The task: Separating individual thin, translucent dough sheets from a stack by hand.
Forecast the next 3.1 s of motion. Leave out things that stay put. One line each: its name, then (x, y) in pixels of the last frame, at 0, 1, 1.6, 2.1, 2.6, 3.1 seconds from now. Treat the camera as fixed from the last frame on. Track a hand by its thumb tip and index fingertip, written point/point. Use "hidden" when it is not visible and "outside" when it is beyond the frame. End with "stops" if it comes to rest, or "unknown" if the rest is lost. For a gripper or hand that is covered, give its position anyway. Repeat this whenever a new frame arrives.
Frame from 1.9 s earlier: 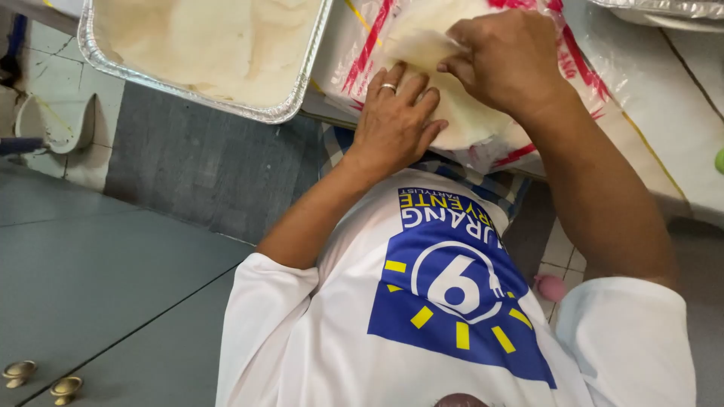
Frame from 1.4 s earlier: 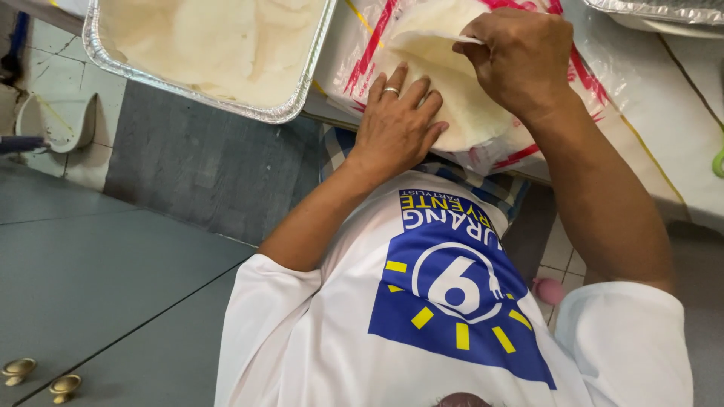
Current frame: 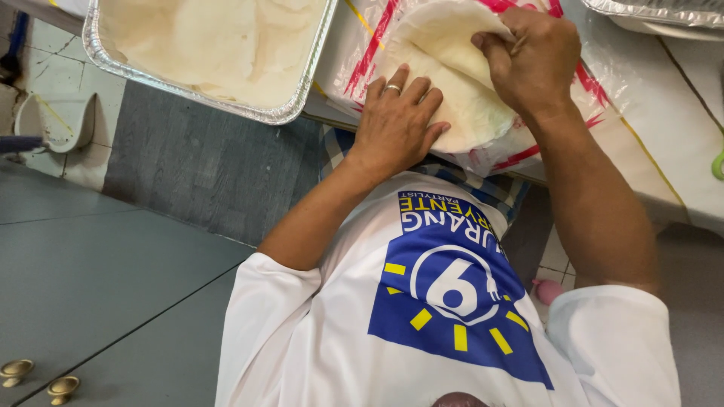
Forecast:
thin round dough sheet: (455, 34) (443, 49) (453, 62) (450, 50) (449, 55) (451, 62)
left hand: (446, 127)/(433, 98) (446, 119)/(453, 91) (455, 128)/(458, 108) (459, 133)/(461, 117) (464, 133)/(465, 107) (465, 130)/(479, 90)
right hand: (476, 33)/(509, 58) (476, 93)/(481, 80) (499, 91)/(495, 75) (490, 76)/(493, 58) (497, 86)/(488, 73) (498, 89)/(486, 84)

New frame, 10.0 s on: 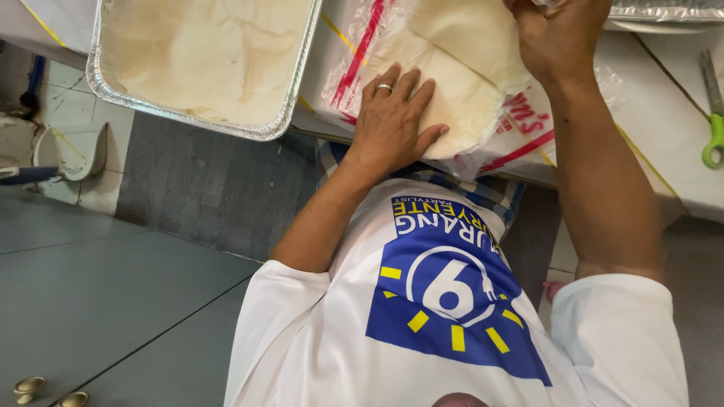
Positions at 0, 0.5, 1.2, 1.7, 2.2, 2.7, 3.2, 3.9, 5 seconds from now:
thin round dough sheet: hidden (475, 35) (556, 27) (458, 63) (441, 100) (436, 104) (431, 100) (436, 94) (438, 96)
left hand: (446, 128)/(429, 84) (445, 128)/(430, 84) (445, 130)/(431, 83) (431, 117)/(426, 83) (393, 130)/(382, 97) (379, 152)/(357, 97) outside outside unknown

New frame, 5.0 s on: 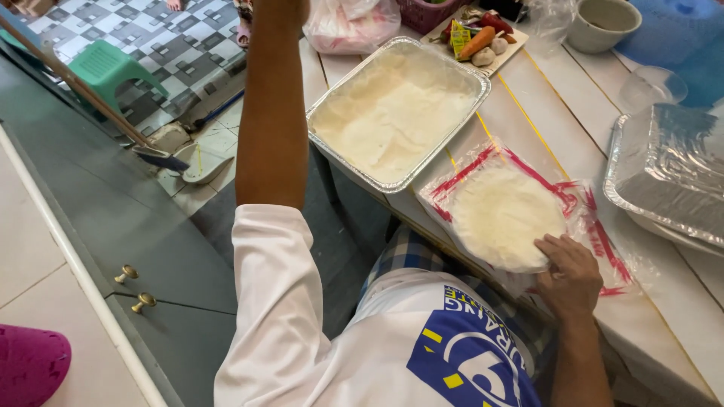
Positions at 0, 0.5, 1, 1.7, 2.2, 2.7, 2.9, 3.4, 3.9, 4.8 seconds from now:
thin round dough sheet: (508, 217) (506, 216) (504, 215) (503, 216) (505, 218) (507, 216) (506, 218) (506, 219) (508, 217) (522, 211)
right hand: (548, 262)/(540, 240) (547, 264)/(537, 240) (542, 262)/(537, 240) (546, 266)/(535, 241) (547, 265)/(536, 242) (548, 263)/(539, 241) (545, 263)/(537, 241) (544, 265)/(536, 242) (550, 264)/(539, 241) (554, 243)/(554, 235)

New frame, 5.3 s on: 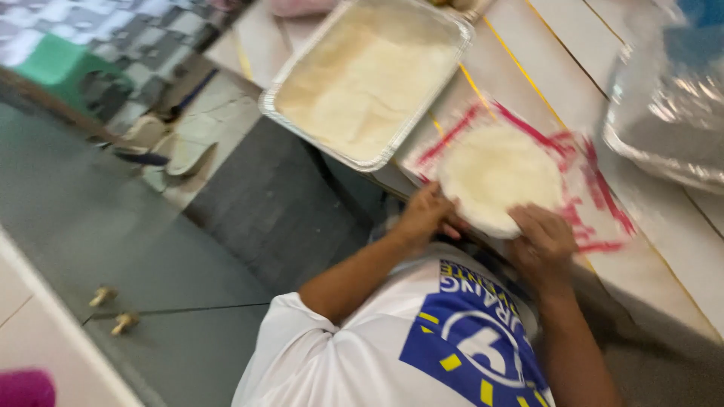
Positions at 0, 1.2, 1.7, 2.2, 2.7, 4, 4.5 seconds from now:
left hand: (458, 200)/(459, 187) (469, 212)/(455, 167) (468, 206)/(456, 166) (470, 197)/(460, 165) (466, 201)/(458, 169) (460, 190)/(453, 170) (464, 200)/(456, 170)
right hand: (507, 220)/(511, 214) (480, 223)/(495, 204) (477, 224)/(491, 210) (476, 206)/(488, 193) (491, 189)/(491, 183) (465, 192)/(477, 188) (472, 195)/(481, 197)

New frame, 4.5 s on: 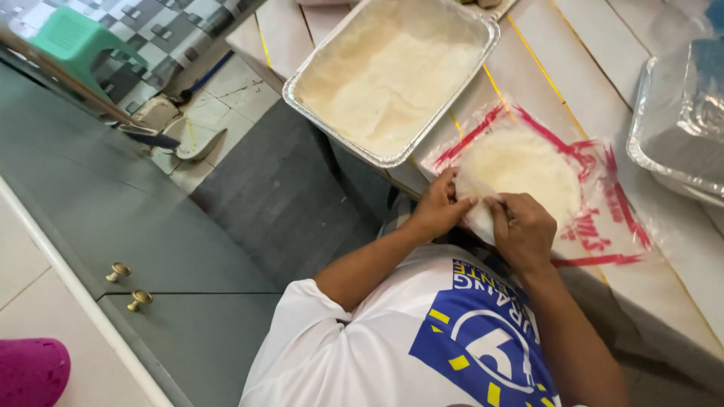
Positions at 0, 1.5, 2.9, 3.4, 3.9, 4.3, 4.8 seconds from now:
thin round dough sheet: (518, 181) (516, 181) (510, 183) (517, 178) (529, 180) (538, 187) (535, 184)
left hand: (477, 202)/(470, 172) (477, 219)/(477, 208) (283, 72)/(230, 11) (484, 226)/(490, 185) (489, 227)/(512, 206) (503, 210)/(509, 207) (507, 216)/(509, 210)
right hand: (486, 198)/(496, 200) (485, 200)/(498, 200) (482, 207)/(488, 203) (485, 209)/(490, 206) (505, 208)/(514, 218) (554, 235)/(591, 230) (540, 232)/(573, 220)

